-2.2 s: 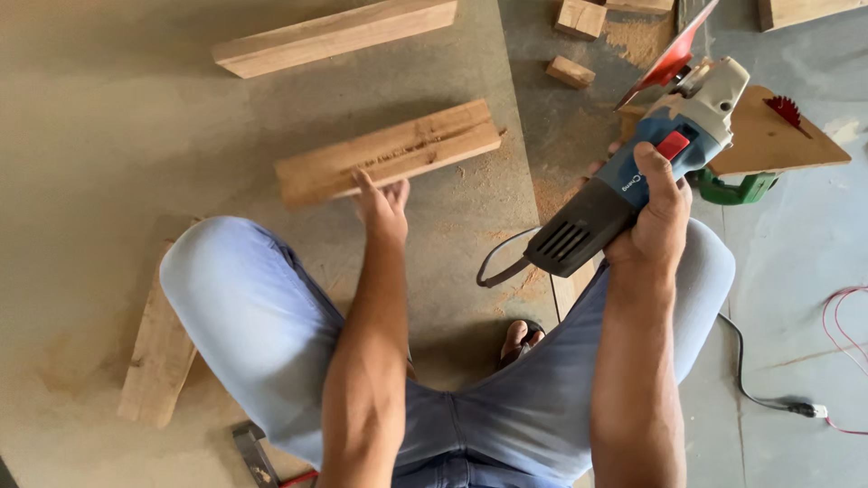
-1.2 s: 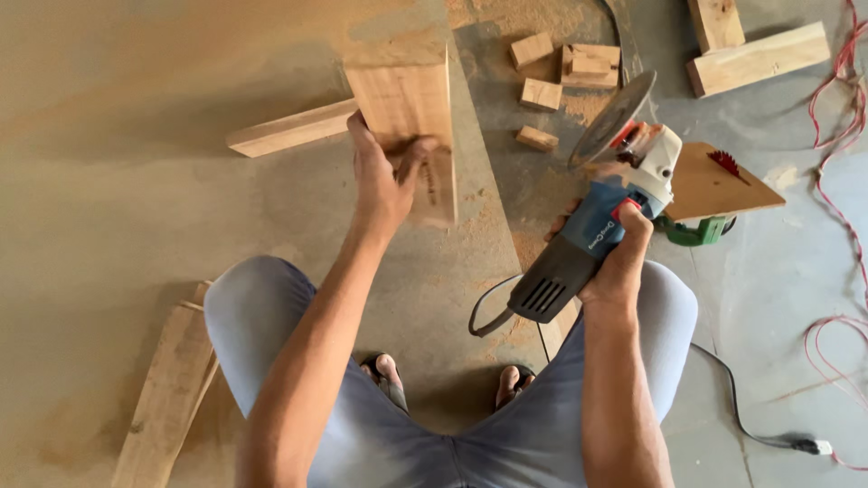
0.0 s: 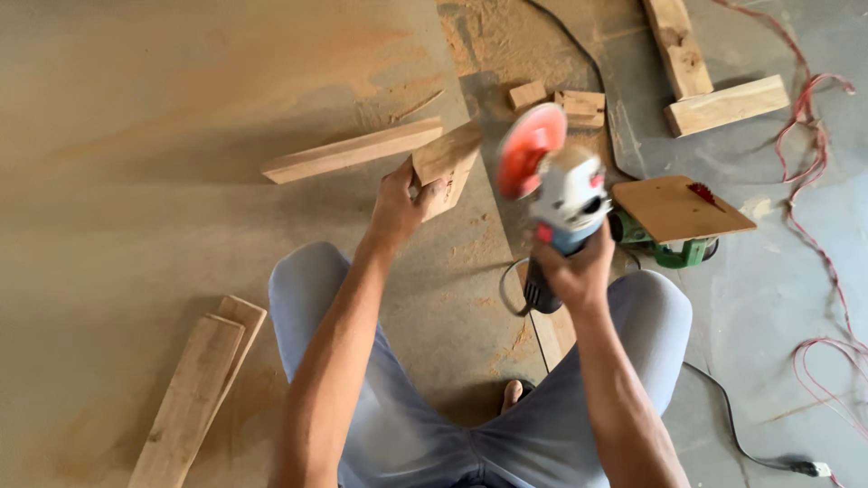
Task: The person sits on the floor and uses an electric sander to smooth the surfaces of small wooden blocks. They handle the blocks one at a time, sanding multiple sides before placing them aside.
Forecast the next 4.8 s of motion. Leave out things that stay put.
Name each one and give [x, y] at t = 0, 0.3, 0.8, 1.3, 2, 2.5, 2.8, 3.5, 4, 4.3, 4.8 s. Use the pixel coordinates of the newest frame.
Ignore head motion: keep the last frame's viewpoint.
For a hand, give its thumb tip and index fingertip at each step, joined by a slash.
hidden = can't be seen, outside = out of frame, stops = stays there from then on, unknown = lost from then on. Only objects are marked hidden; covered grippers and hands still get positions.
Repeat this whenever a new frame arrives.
blue angle grinder with red sanding disc: [560, 210] [500, 208] [500, 208] [567, 191] [485, 215] [547, 191] [535, 196] [558, 180] [506, 200] [493, 207] [555, 180]
wooden plank with dark markings: [445, 169] [426, 180] [425, 192] [451, 177] [417, 198] [446, 176] [440, 177] [449, 174] [427, 185] [418, 188] [448, 173]
right hand: [529, 235]/[564, 200] [489, 245]/[532, 219] [495, 249]/[531, 217] [543, 220]/[581, 188] [487, 253]/[522, 221] [528, 230]/[567, 202] [520, 237]/[559, 207] [539, 216]/[579, 186] [502, 242]/[539, 208] [494, 250]/[529, 214] [538, 219]/[575, 185]

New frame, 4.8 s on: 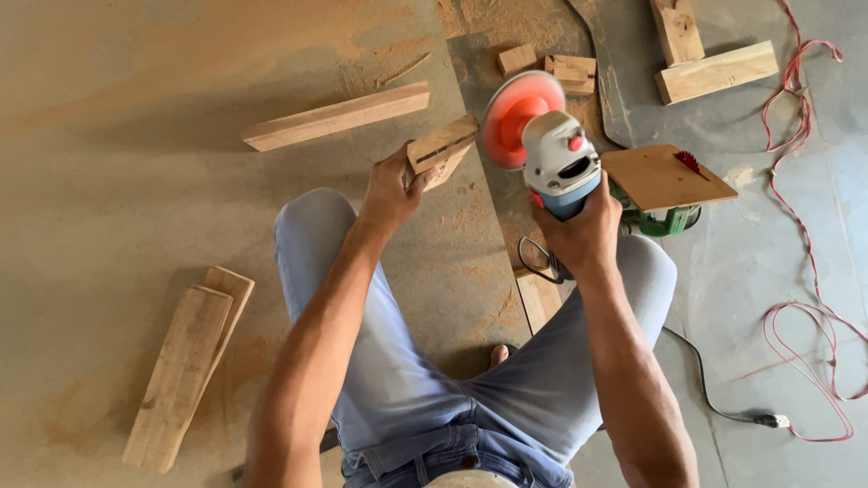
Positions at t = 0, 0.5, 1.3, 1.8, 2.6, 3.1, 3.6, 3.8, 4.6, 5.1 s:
blue angle grinder with red sanding disc: [552, 160] [555, 156] [538, 164] [488, 181] [504, 177] [546, 163] [495, 177] [494, 180] [589, 174] [581, 171]
wooden plank with dark markings: [441, 150] [440, 149] [436, 156] [411, 166] [421, 165] [439, 156] [414, 163] [413, 163] [434, 147] [397, 166]
left hand: [432, 172]/[428, 148] [432, 171]/[426, 148] [431, 173]/[425, 152] [428, 175]/[429, 162] [426, 172]/[424, 149] [429, 175]/[427, 155] [424, 175]/[424, 151] [423, 173]/[424, 152] [447, 144]/[430, 86] [400, 172]/[384, 148]
right hand: [534, 200]/[572, 165] [537, 198]/[575, 162] [526, 206]/[561, 170] [490, 223]/[528, 191] [501, 221]/[539, 186] [532, 204]/[568, 166] [494, 222]/[532, 189] [495, 224]/[532, 188] [567, 184]/[587, 165] [561, 186]/[580, 167]

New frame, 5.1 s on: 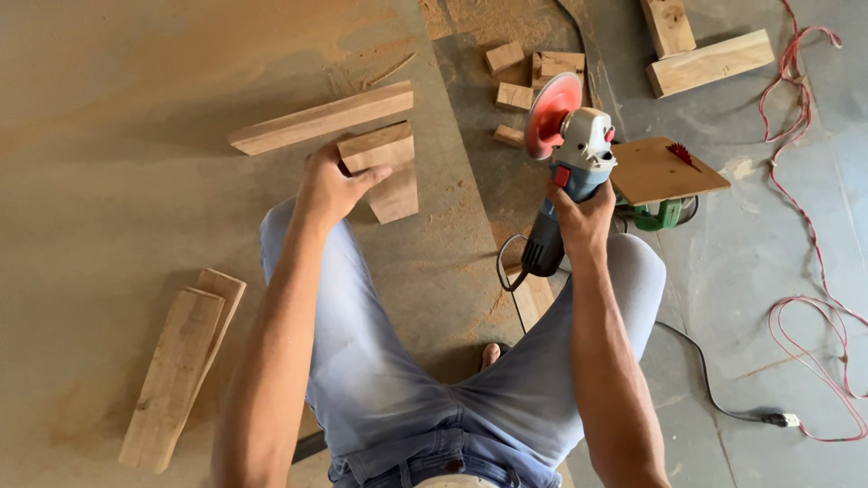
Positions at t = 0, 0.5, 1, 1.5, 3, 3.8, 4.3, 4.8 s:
blue angle grinder with red sanding disc: [571, 169] [561, 169] [469, 197] [464, 189] [459, 188] [546, 155] [534, 163] [492, 173]
wooden plank with dark markings: [384, 167] [411, 157] [397, 153] [391, 164] [389, 170] [425, 156] [421, 161] [409, 167]
left hand: [387, 173]/[371, 148] [411, 174]/[403, 150] [398, 172]/[405, 155] [397, 172]/[405, 145] [401, 175]/[409, 154] [409, 178]/[406, 157] stops
right hand: [551, 185]/[571, 165] [541, 193]/[566, 167] [467, 238]/[507, 199] [466, 231]/[501, 194] [466, 233]/[498, 196] [527, 196]/[565, 157] [517, 205]/[553, 167] [484, 218]/[522, 179]

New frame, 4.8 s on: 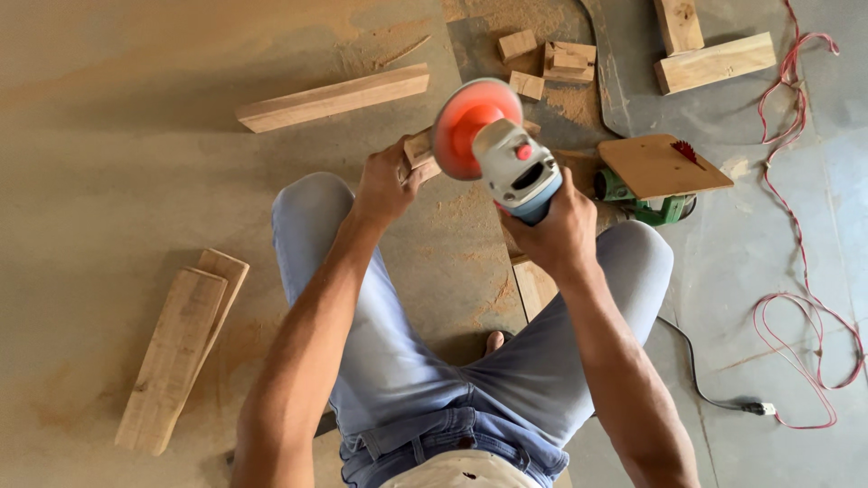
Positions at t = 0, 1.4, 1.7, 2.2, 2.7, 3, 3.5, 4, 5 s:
blue angle grinder with red sanding disc: [510, 163] [572, 163] [566, 164] [490, 183] [502, 171] [488, 181] [504, 171] [506, 165] [557, 169]
wooden plank with dark markings: [422, 153] [394, 128] stops
left hand: [421, 168]/[423, 141] [407, 153]/[357, 94] [432, 159]/[362, 94] [420, 171]/[361, 101] [421, 172]/[359, 103] [416, 168]/[360, 107] [426, 172]/[363, 105] [423, 169]/[362, 106] [377, 149]/[369, 109]
right hand: [501, 207]/[540, 170] [551, 181]/[567, 165] [545, 185]/[562, 167] [484, 225]/[514, 187] [490, 212]/[527, 177] [484, 221]/[517, 184] [492, 214]/[530, 174] [492, 207]/[530, 171] [535, 188]/[553, 171]

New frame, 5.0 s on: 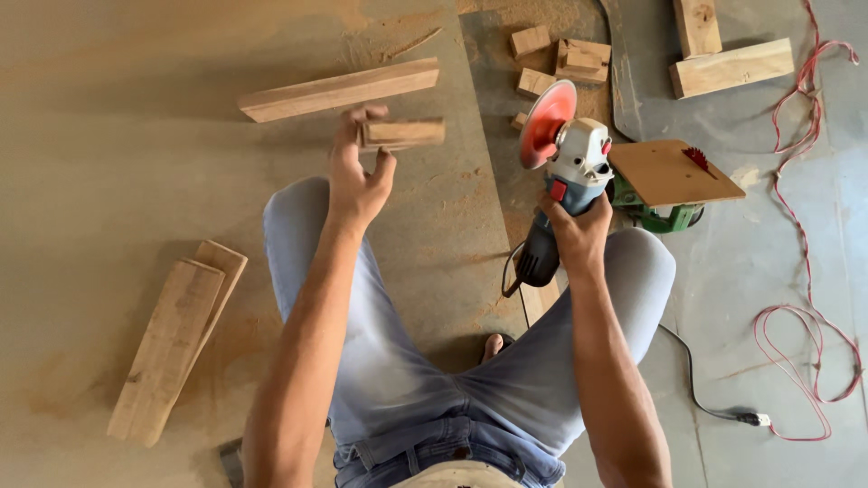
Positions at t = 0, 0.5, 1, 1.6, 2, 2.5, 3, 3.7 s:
blue angle grinder with red sanding disc: [567, 179] [554, 188] [511, 177] [487, 175] [494, 164] [518, 153] [521, 151] [488, 164]
wooden plank with dark markings: [403, 133] [390, 128] [393, 124] [387, 128] stops
left hand: [385, 150]/[378, 110] [371, 79]/[378, 83] [389, 67]/[392, 90] [394, 70]/[397, 89] [389, 72]/[396, 82] stops
right hand: [544, 197]/[562, 180] [529, 207]/[547, 188] [496, 216]/[535, 178] [484, 220]/[521, 179] [487, 208]/[524, 169] [504, 200]/[542, 157] [502, 201]/[537, 158] [489, 217]/[524, 174]

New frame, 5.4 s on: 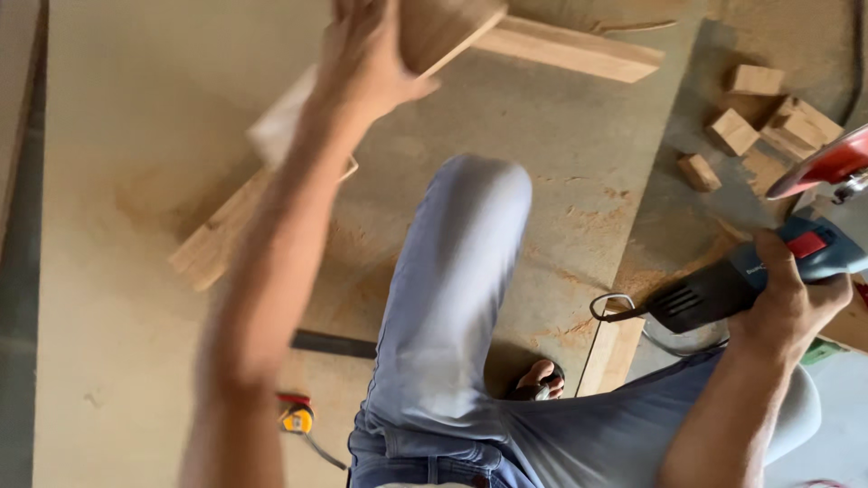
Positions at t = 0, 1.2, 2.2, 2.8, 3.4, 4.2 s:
blue angle grinder with red sanding disc: [780, 258] [831, 243] [817, 242] [804, 233] [800, 226] [792, 229]
wooden plank with a knot: [556, 46] [556, 46] [594, 136] [537, 112] [518, 165] [520, 149]
right hand: [761, 242]/[795, 228] [846, 223]/[842, 217] [828, 228]/[827, 218] [817, 220]/[818, 211] [812, 211]/[811, 201] [802, 213]/[800, 201]

